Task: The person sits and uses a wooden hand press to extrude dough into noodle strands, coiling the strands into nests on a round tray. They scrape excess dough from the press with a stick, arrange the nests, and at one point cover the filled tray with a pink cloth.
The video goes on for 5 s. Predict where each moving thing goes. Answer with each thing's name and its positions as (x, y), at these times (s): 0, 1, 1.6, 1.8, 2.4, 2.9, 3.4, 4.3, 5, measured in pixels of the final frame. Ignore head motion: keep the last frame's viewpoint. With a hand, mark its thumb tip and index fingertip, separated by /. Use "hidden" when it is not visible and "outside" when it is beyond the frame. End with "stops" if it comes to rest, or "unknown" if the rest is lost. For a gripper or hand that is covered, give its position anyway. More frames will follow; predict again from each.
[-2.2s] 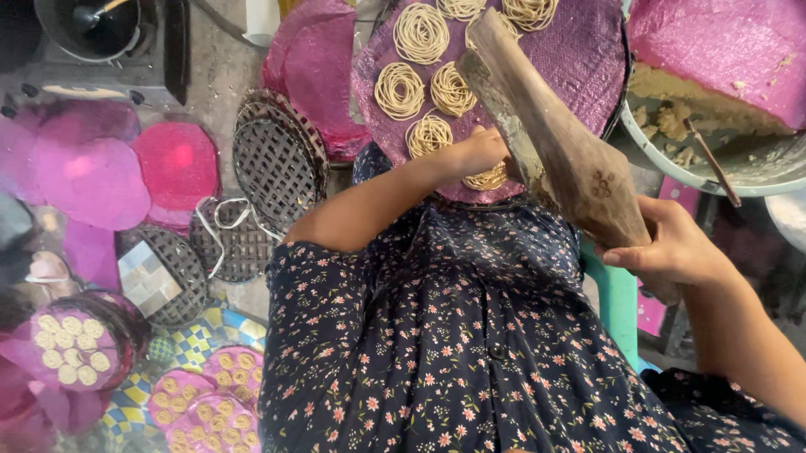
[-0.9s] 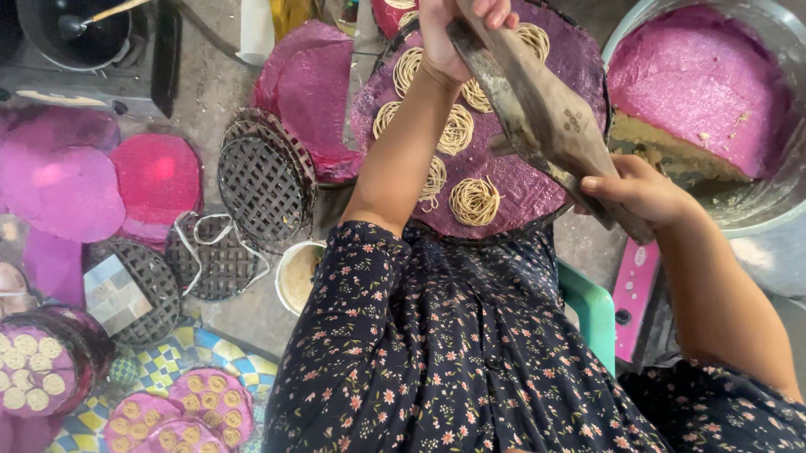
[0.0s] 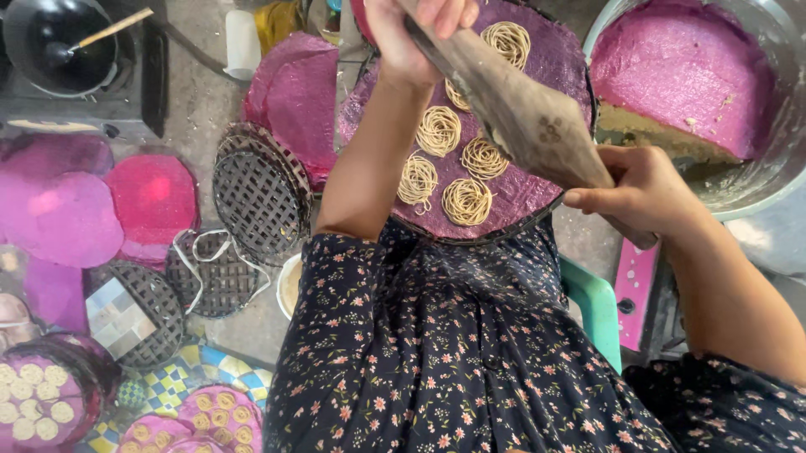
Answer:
wooden press half with barrel: (504, 136) hidden (555, 154) (562, 153) (550, 156) (557, 169) (563, 181) (616, 155) (403, 212)
wooden press half with plunger: (539, 126) (555, 138) (595, 150) (596, 148) (590, 150) (589, 152) (600, 179) (653, 163) (372, 168)
left hand: outside (502, 123)/(503, 131) outside/(529, 23) outside/(530, 28) outside/(512, 25) outside/(495, 25) (517, 35)/(577, 53) (556, 158)/(553, 136) (402, 146)/(402, 133)
right hand: (576, 204)/(582, 171) (580, 210)/(582, 190) (636, 205)/(600, 221) (628, 191)/(605, 215) (633, 204)/(621, 208) (630, 205)/(624, 184) (641, 239)/(628, 231) (670, 221)/(656, 208) (585, 136)/(582, 133)

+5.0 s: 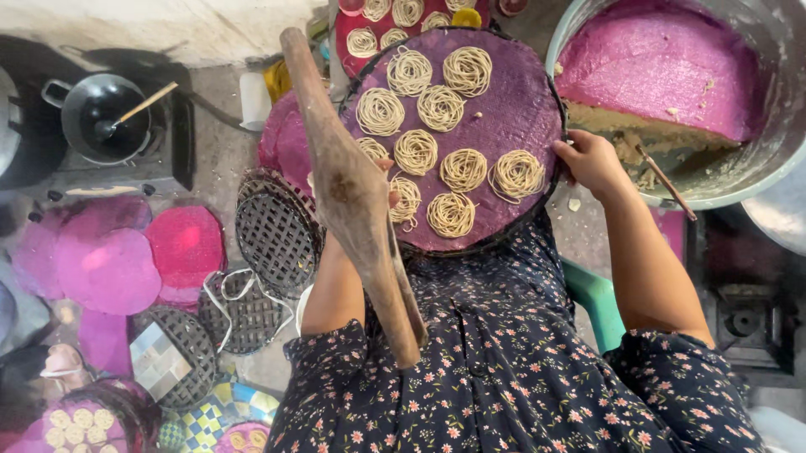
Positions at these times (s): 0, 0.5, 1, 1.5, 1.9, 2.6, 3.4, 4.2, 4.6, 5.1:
wooden press half with barrel: (384, 233) (366, 224) (379, 220) (487, 194) (584, 171) (600, 170) (539, 128) (555, 87) (561, 79) (555, 90)
wooden press half with plunger: (350, 195) (332, 196) (352, 199) (405, 175) (609, 154) (760, 205) (680, 144) (678, 96) (679, 89) (674, 99)
wooden-handled dough spatula: (665, 180) (665, 180) (665, 180) (665, 180) (665, 180) hidden hidden (710, 198) (722, 192) (679, 205)
round tray with purple liner and noodle nests: (447, 138) (458, 118) (449, 118) stops
left hand: (374, 171)/(376, 160) (365, 176)/(367, 164) (387, 187)/(385, 175) (428, 189)/(418, 175) (577, 180)/(568, 171) (591, 178)/(586, 162) (589, 152)/(594, 109) (600, 116)/(603, 70) (603, 112)/(608, 65) (598, 122)/(606, 72)
right hand: (559, 140)/(559, 138) (516, 215)/(510, 216) (501, 169)/(505, 160) (584, 109)/(593, 113) (662, 108)/(675, 70) (779, 163)/outside (638, 179)/(640, 150) (681, 194)/(680, 195) (695, 190)/(689, 190) (629, 187)/(617, 178)

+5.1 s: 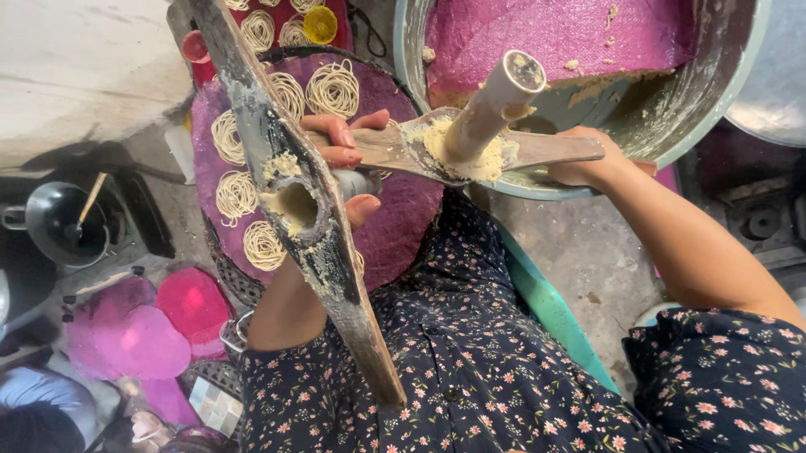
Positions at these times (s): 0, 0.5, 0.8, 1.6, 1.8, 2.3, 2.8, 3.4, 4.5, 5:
wooden press half with barrel: (297, 205) (279, 225) (422, 166) (481, 129) (455, 116) (471, 115) (470, 114) (483, 115) (455, 81) (460, 89)
wooden press half with plunger: (460, 148) (434, 172) (471, 216) (474, 196) (478, 184) (482, 182) (488, 171) (483, 182) (477, 149) (485, 159)
wooden-handled dough spatula: (604, 166) (579, 142) (706, 111) (621, 145) (583, 137) (622, 124) (609, 94) (631, 67) (564, 159) (560, 159)
left hand: (381, 205)/(355, 155) (365, 217)/(338, 176) (438, 192)/(441, 159) (462, 145)/(456, 129) (446, 130)/(441, 113) (459, 136)/(455, 123) (460, 127)/(454, 108) (474, 135)/(463, 122) (454, 96)/(449, 80) (455, 106)/(446, 89)
right hand: (542, 163)/(530, 151) (594, 155)/(591, 138) (726, 136)/(704, 119) (527, 173)/(493, 152) (639, 119)/(629, 119) (643, 131)/(663, 108) (591, 101)/(589, 87) (529, 127)/(540, 119) (535, 153)/(558, 142) (528, 158)/(555, 144)

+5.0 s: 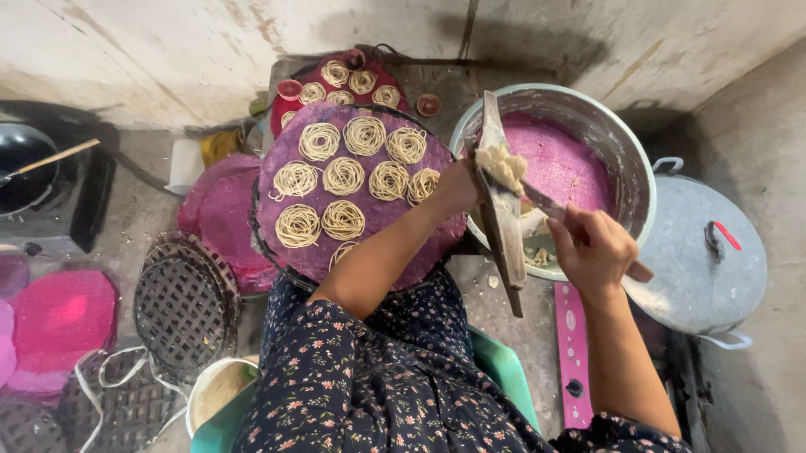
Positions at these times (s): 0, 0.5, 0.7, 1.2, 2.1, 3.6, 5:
wooden press half with barrel: (500, 180) (395, 116) (379, 135) (301, 249) (411, 228) (379, 211) (495, 217)
wooden press half with plunger: (500, 233) (467, 212) (467, 218) (388, 230) (478, 207) (419, 211) (527, 215)
wooden-handled dough spatula: (573, 224) (561, 240) (557, 245) (548, 256) stops
left hand: (494, 188)/(488, 178) (424, 149)/(430, 118) (410, 181)/(404, 131) (321, 270)/(319, 223) (367, 209)/(406, 152) (279, 104)/(308, 133) (415, 234)/(418, 217)
right hand: (551, 220)/(572, 215) (542, 207)/(552, 198) (479, 197)/(459, 196) (368, 283)/(412, 192) (507, 310)/(454, 263) (487, 281)/(494, 260) (533, 287)/(528, 285)

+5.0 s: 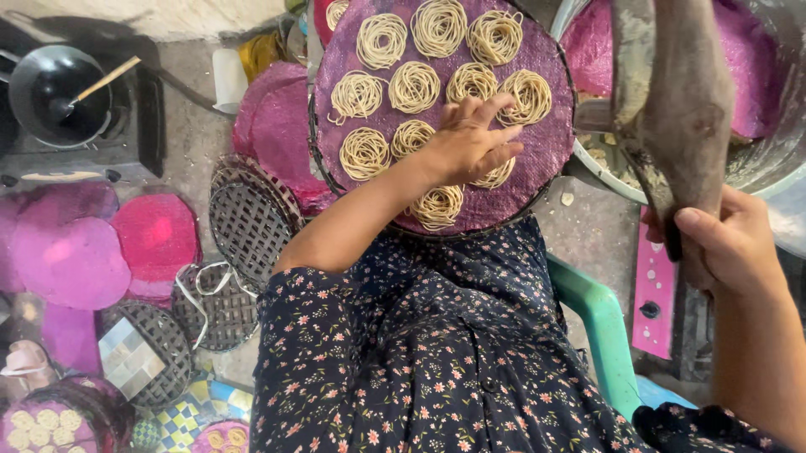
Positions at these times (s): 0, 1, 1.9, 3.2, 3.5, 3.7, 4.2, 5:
wooden press half with barrel: (632, 120) (715, 167) hidden outside (792, 209) (772, 199) (777, 176) (525, 178)
wooden press half with plunger: (686, 113) (763, 207) hidden outside outside (802, 231) outside (576, 157)
round pink cloth: (280, 126) (280, 126) (269, 130) hidden hidden (455, 64) (444, 89) (430, 121)
left hand: (517, 148)/(515, 124) (197, 186)/(212, 179) (267, 150)/(272, 158) unknown
right hand: (683, 214)/(667, 209) (774, 226)/(707, 209) (799, 136)/(744, 154) (797, 301)/(757, 282) (781, 300)/(749, 282) (769, 286)/(738, 278) (776, 262)/(745, 253) (621, 274)/(580, 258)

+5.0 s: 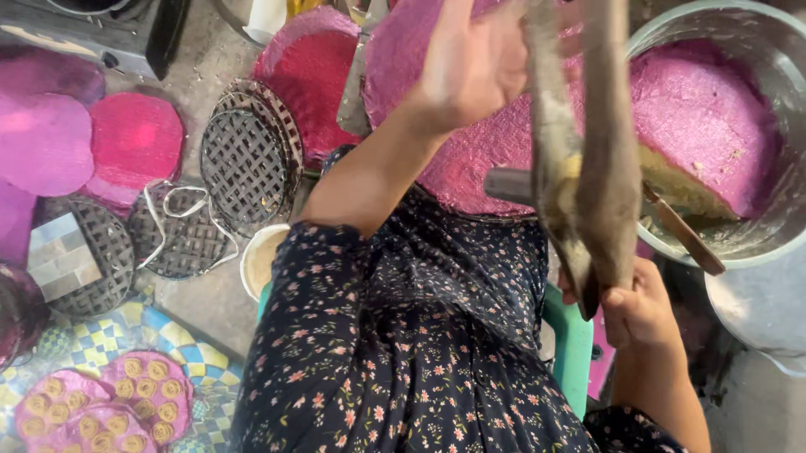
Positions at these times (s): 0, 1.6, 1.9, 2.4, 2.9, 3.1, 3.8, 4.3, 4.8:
wooden press half with barrel: (554, 182) (466, 145) (486, 182) (487, 187) (534, 148) (551, 153) (649, 193) (711, 106) (674, 47)
wooden press half with plunger: (608, 176) (518, 165) (532, 202) (524, 199) (574, 175) (593, 161) (771, 234) outside (768, 153)
wooden-handled dough spatula: (680, 229) (680, 229) (680, 229) (680, 229) (680, 229) (680, 229) (680, 229) (680, 229) (712, 263)
left hand: outside outside/(412, 13) outside/(465, 40) (513, 154)/(520, 160) (491, 165)/(492, 141) (518, 162)/(534, 113) (621, 194)/(627, 179) (728, 168)/(788, 125) (693, 107)/(728, 61)
right hand: (618, 292)/(576, 273) (570, 247)/(566, 221) (579, 282)/(578, 254) (560, 278)/(564, 251) (586, 257)/(583, 236) (593, 250)/(576, 236) (762, 213)/outside outside (700, 258)/(687, 256)

